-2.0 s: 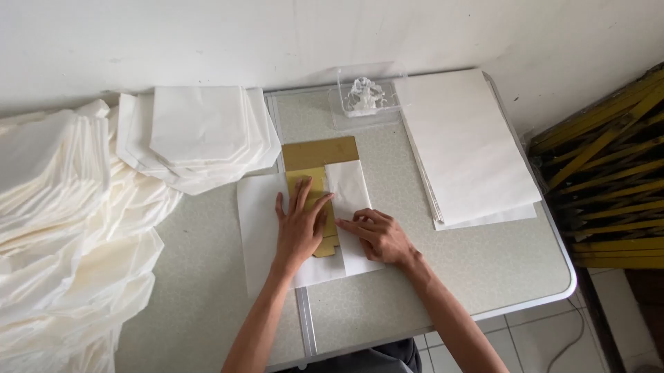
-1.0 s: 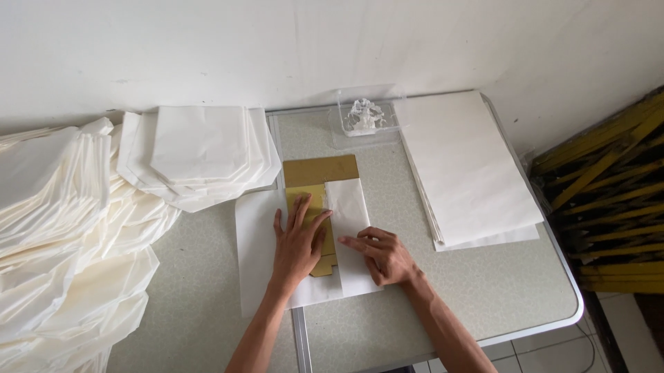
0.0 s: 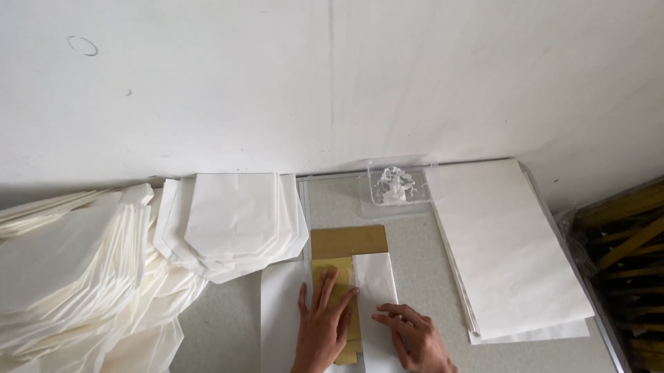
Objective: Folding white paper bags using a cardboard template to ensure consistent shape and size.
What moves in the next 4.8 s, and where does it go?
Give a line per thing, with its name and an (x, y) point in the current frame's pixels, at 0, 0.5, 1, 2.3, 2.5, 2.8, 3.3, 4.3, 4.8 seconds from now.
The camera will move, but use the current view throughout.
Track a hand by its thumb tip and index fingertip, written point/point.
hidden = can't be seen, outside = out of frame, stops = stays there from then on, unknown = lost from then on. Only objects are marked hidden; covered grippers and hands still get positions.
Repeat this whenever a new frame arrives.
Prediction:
white paper sheet: (348, 321) (345, 266) (340, 255) (340, 254) (337, 266) (337, 270) (337, 264) stops
gold cardboard template: (348, 287) (339, 230) (336, 219) (335, 220) (331, 228) stops
left hand: (347, 309)/(357, 290) (341, 253)/(348, 235) (338, 240)/(345, 225) (335, 242)/(344, 225) (333, 251)/(342, 234) (332, 256)/(342, 239) (334, 251)/(341, 235) stops
right hand: (394, 326)/(374, 318) (380, 264)/(361, 262) (373, 265)/(354, 274) (374, 238)/(368, 222) (373, 238)/(366, 228) (370, 249)/(361, 244) (365, 272)/(350, 279) (374, 130)/(368, 139) (372, 137)/(376, 132)

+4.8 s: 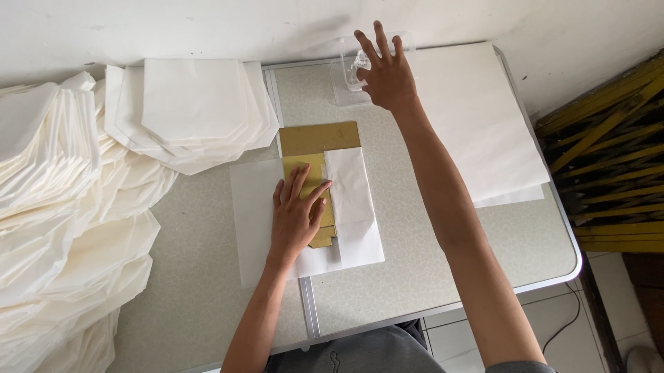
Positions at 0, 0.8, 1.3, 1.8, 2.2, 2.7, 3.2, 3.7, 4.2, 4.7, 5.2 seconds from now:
white paper sheet: (329, 212) (327, 211) (327, 210) (328, 213) (324, 199) (323, 200) (320, 201) (317, 197) (317, 189) stops
gold cardboard template: (321, 178) (321, 179) (321, 179) (321, 179) (317, 164) (314, 166) (310, 167) (306, 161) (309, 158) stops
left hand: (322, 199)/(329, 183) (322, 201)/(330, 185) (323, 201)/(330, 184) (323, 201)/(331, 184) (319, 183)/(325, 168) (318, 186)/(325, 170) (315, 187)/(320, 171) (312, 181)/(316, 165) stops
right hand: (361, 86)/(365, 80) (355, 220)/(342, 206) (355, 231)/(344, 228) (353, 247)/(342, 246) (357, 217)/(344, 212) (359, 207)/(341, 206) (361, 211)/(342, 209) (359, 206)/(341, 199) (357, 205)/(340, 198) (355, 207)/(335, 209) (357, 216)/(340, 219)

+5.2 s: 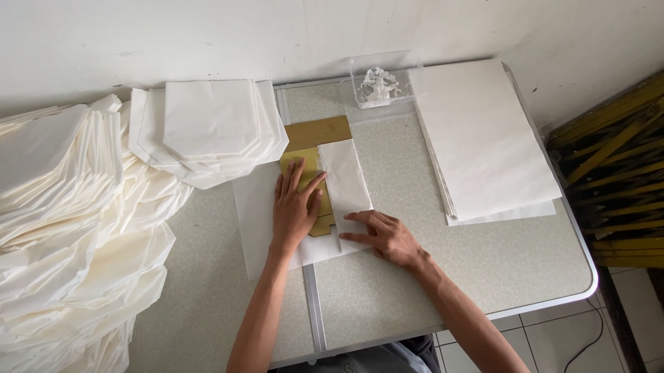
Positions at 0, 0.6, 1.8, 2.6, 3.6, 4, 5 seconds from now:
white paper sheet: (324, 204) (323, 204) (322, 205) (323, 206) (325, 227) (332, 232) (331, 230)
gold cardboard template: (316, 172) (314, 172) (315, 173) (316, 175) (328, 195) stops
left hand: (321, 192)/(327, 176) (320, 192)/(326, 176) (318, 192)/(325, 176) (319, 192)/(326, 175) (334, 216)/(328, 188) (273, 216)/(237, 209) (259, 199)/(266, 170)
right hand: (363, 231)/(346, 234) (351, 242)/(337, 227) (351, 279)/(345, 255) (367, 248)/(352, 236) (350, 203)/(355, 157) (350, 199)/(351, 166) (356, 195)/(347, 173)

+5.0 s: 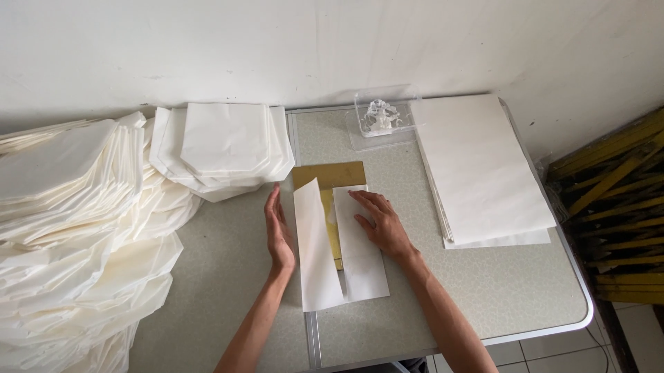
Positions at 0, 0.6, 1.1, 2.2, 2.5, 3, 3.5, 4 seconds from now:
white paper sheet: (332, 247) (337, 244) (340, 244) (343, 243) (349, 245) stops
left hand: (267, 213)/(274, 186) (275, 216)/(279, 183) (303, 216)/(303, 180) (323, 198)/(319, 191) (300, 185)/(303, 174) (288, 184)/(301, 174) (288, 225)/(293, 206) (304, 263)/(299, 216)
right hand: (358, 214)/(351, 193) (353, 220)/(353, 189) (353, 219)/(353, 185) (353, 222)/(357, 185) (352, 228)/(352, 190) (364, 245)/(358, 199) (376, 210)/(377, 182) (372, 215)/(375, 184)

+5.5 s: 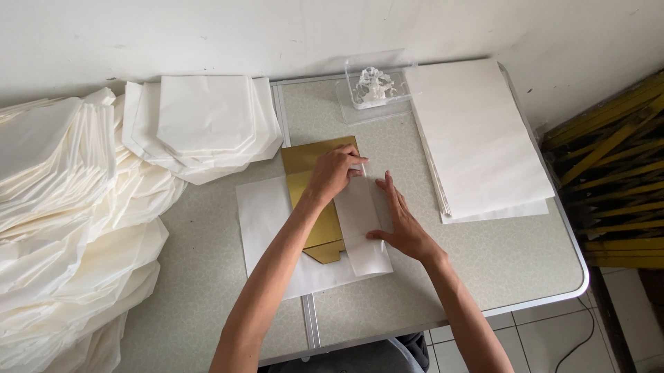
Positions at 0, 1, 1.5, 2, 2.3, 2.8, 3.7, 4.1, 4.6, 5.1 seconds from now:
left hand: (361, 173)/(366, 164) (362, 174)/(366, 162) (362, 174)/(365, 163) (364, 174)/(365, 161) (364, 174)/(365, 162) (364, 173)/(366, 161) (265, 221)/(246, 210) (264, 196)/(276, 186) (270, 215)/(282, 173) (328, 213)/(323, 176)
right hand: (361, 239)/(386, 175) (367, 247)/(387, 183) (383, 287)/(375, 203) (354, 217)/(373, 156) (363, 241)/(374, 165) (381, 273)/(372, 188) (347, 222)/(347, 177) (343, 222)/(351, 178) (337, 226)/(344, 180) (347, 218)/(354, 175)

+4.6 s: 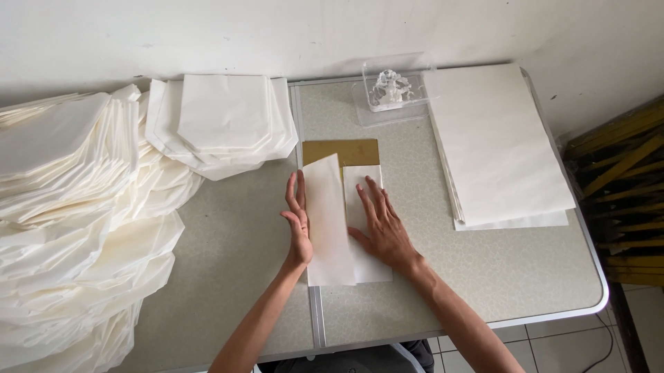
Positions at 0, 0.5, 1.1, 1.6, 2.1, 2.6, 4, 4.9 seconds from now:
left hand: (279, 215)/(293, 174) (336, 216)/(333, 178) (372, 253)/(356, 200) (354, 293)/(354, 238) (317, 275)/(313, 282) (264, 208)/(288, 180) (334, 171)/(329, 162) (290, 156)/(303, 149)
right hand: (345, 229)/(353, 183) (355, 221)/(364, 179) (364, 212)/(368, 178) (364, 210)/(370, 180) (364, 210)/(370, 181) (364, 211)/(367, 176) (355, 207)/(354, 176) (355, 208)/(349, 178)

